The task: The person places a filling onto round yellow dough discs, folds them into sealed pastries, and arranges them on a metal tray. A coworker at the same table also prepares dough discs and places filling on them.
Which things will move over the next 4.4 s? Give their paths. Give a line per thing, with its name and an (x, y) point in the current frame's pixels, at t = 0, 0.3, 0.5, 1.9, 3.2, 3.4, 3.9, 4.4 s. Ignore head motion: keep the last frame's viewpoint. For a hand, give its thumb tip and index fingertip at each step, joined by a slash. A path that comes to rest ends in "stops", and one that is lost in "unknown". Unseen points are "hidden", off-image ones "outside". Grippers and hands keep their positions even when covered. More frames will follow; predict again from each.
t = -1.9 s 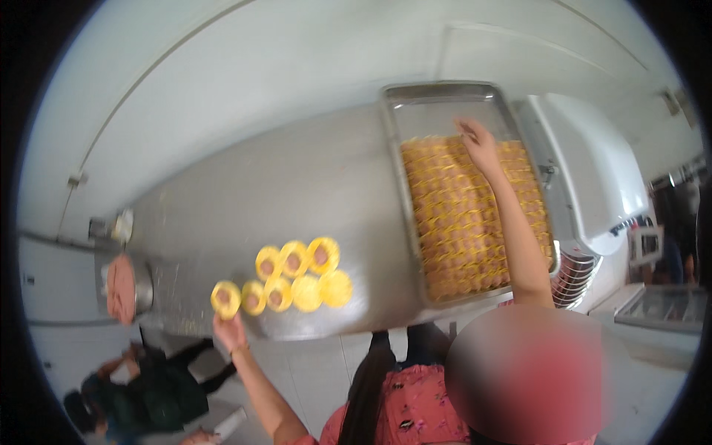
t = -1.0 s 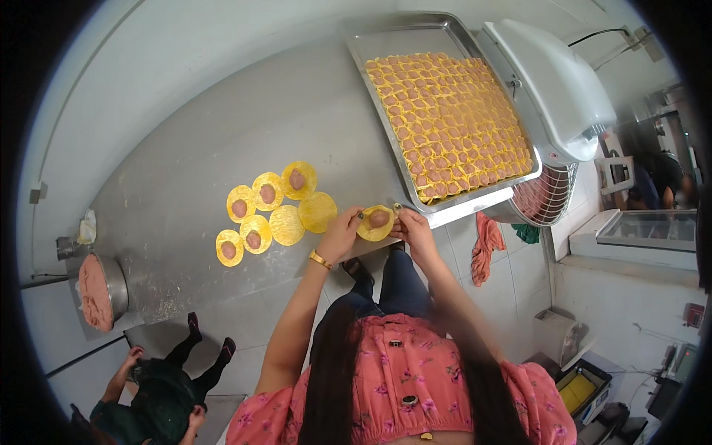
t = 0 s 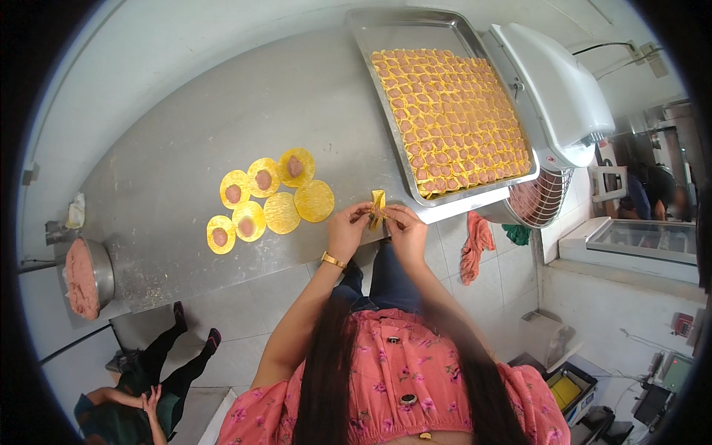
yellow dough wrapper with meat filling: (378, 208) (378, 202) (379, 200) (381, 224) (381, 215) stops
left hand: (367, 215)/(368, 205) (367, 205)/(367, 199) (368, 205)/(366, 198) (371, 236)/(373, 218) (375, 222)/(374, 207) (374, 223)/(372, 208) stops
right hand: (391, 219)/(386, 208) (393, 214)/(398, 196) (388, 218)/(395, 197) (393, 229)/(385, 210) (390, 220)/(388, 202) (388, 218)/(385, 200) stops

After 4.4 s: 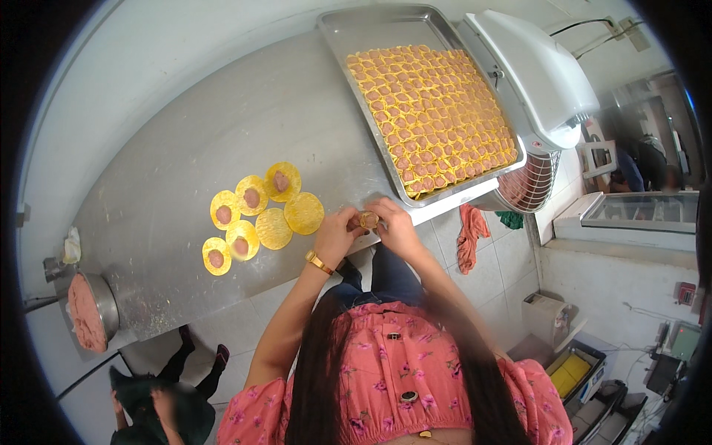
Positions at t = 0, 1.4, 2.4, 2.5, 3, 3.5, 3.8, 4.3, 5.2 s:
yellow dough wrapper with meat filling: (367, 220) (374, 217) (367, 206) (366, 206) (354, 212) (439, 47) (420, 53) (419, 56) hidden
left hand: (361, 229)/(358, 216) (369, 224)/(365, 212) (364, 214)/(360, 200) (365, 213)/(361, 200) (346, 222)/(342, 211) (280, 287)/(277, 284) (303, 319)/(300, 319) (321, 303)/(317, 300) (225, 292)/(219, 290)
right hand: (378, 222)/(369, 206) (383, 223)/(378, 204) (377, 209)/(372, 195) (376, 210)/(370, 195) (370, 218)/(357, 203) (442, 56)/(437, 40) (428, 53)/(416, 46) (427, 56)/(412, 52) (458, 31)/(453, 20)

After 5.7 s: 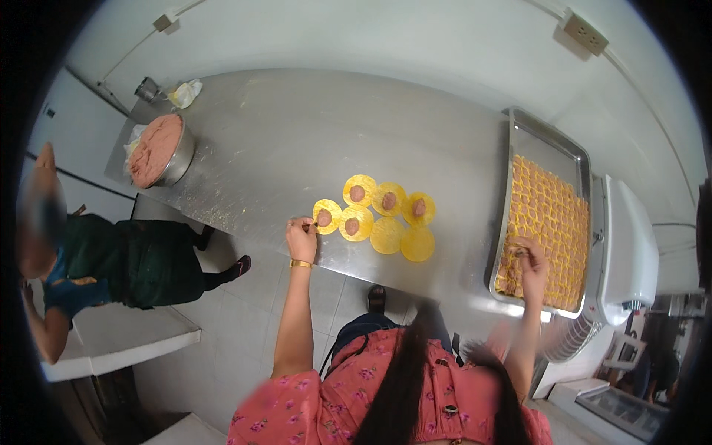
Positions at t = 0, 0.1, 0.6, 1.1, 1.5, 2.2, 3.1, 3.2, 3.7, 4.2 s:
yellow dough wrapper with meat filling: (325, 217) (326, 216) (422, 258) (458, 282) (459, 284) (467, 285) (464, 294) stops
left hand: (311, 227)/(308, 221) (311, 224)/(309, 219) (391, 248)/(400, 240) (439, 268)/(445, 261) (439, 277)/(448, 271) (443, 281)/(446, 274) (442, 292)/(451, 280) stops
right hand: (522, 254)/(517, 241) (496, 267)/(490, 253) (433, 267)/(426, 259) (462, 292)/(461, 285) (454, 293)/(460, 281) (460, 294)/(466, 287) (459, 300)/(463, 285) (456, 300)/(461, 285) stops

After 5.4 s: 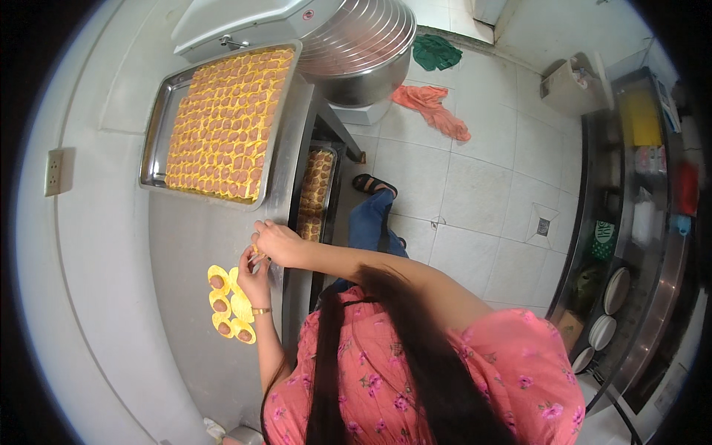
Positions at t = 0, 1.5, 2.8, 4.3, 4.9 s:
yellow dough wrapper with meat filling: (256, 249) (281, 246) (277, 243) (186, 84) (205, 95)
left hand: (265, 259)/(255, 249) (288, 259)/(277, 252) (282, 250)/(270, 247) (290, 349)/(286, 354) (289, 353)/(291, 356)
right hand: (263, 257)/(264, 245) (289, 240)/(268, 243) (283, 237)/(268, 238) (191, 86)/(182, 87) (209, 89)/(205, 98)

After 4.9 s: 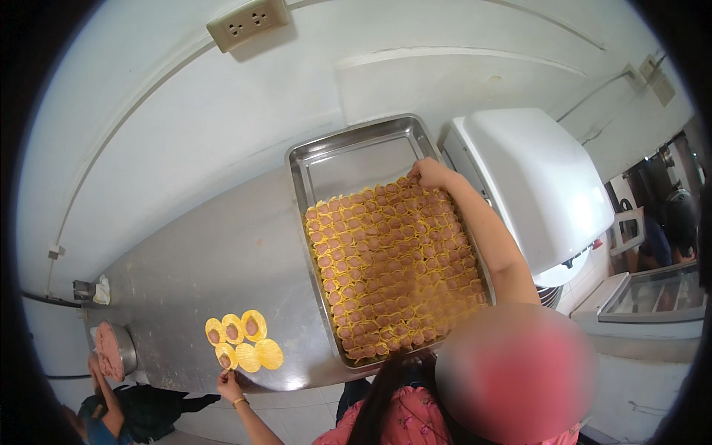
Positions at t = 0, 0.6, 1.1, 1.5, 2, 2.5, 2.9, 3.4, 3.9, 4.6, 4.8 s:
yellow dough wrapper with meat filling: (226, 357) (226, 354) (221, 356) (238, 370) (315, 366) (316, 372) stops
left hand: (229, 370)/(227, 371) (227, 361)/(225, 365) (224, 354)/(225, 352) (243, 362)/(244, 352) (307, 356)/(313, 348) (313, 360)/(314, 355) (309, 369)/(308, 359) (322, 369)/(320, 362) stops
right hand: (422, 181)/(411, 178) (413, 177)/(408, 170) (400, 223)/(388, 206) (292, 360)/(285, 354) (339, 358)/(337, 350) (335, 363)/(333, 354) (337, 369)/(335, 360) (339, 368)/(330, 354) (340, 365)/(327, 356) (331, 371)/(326, 362) (328, 370)/(327, 360)

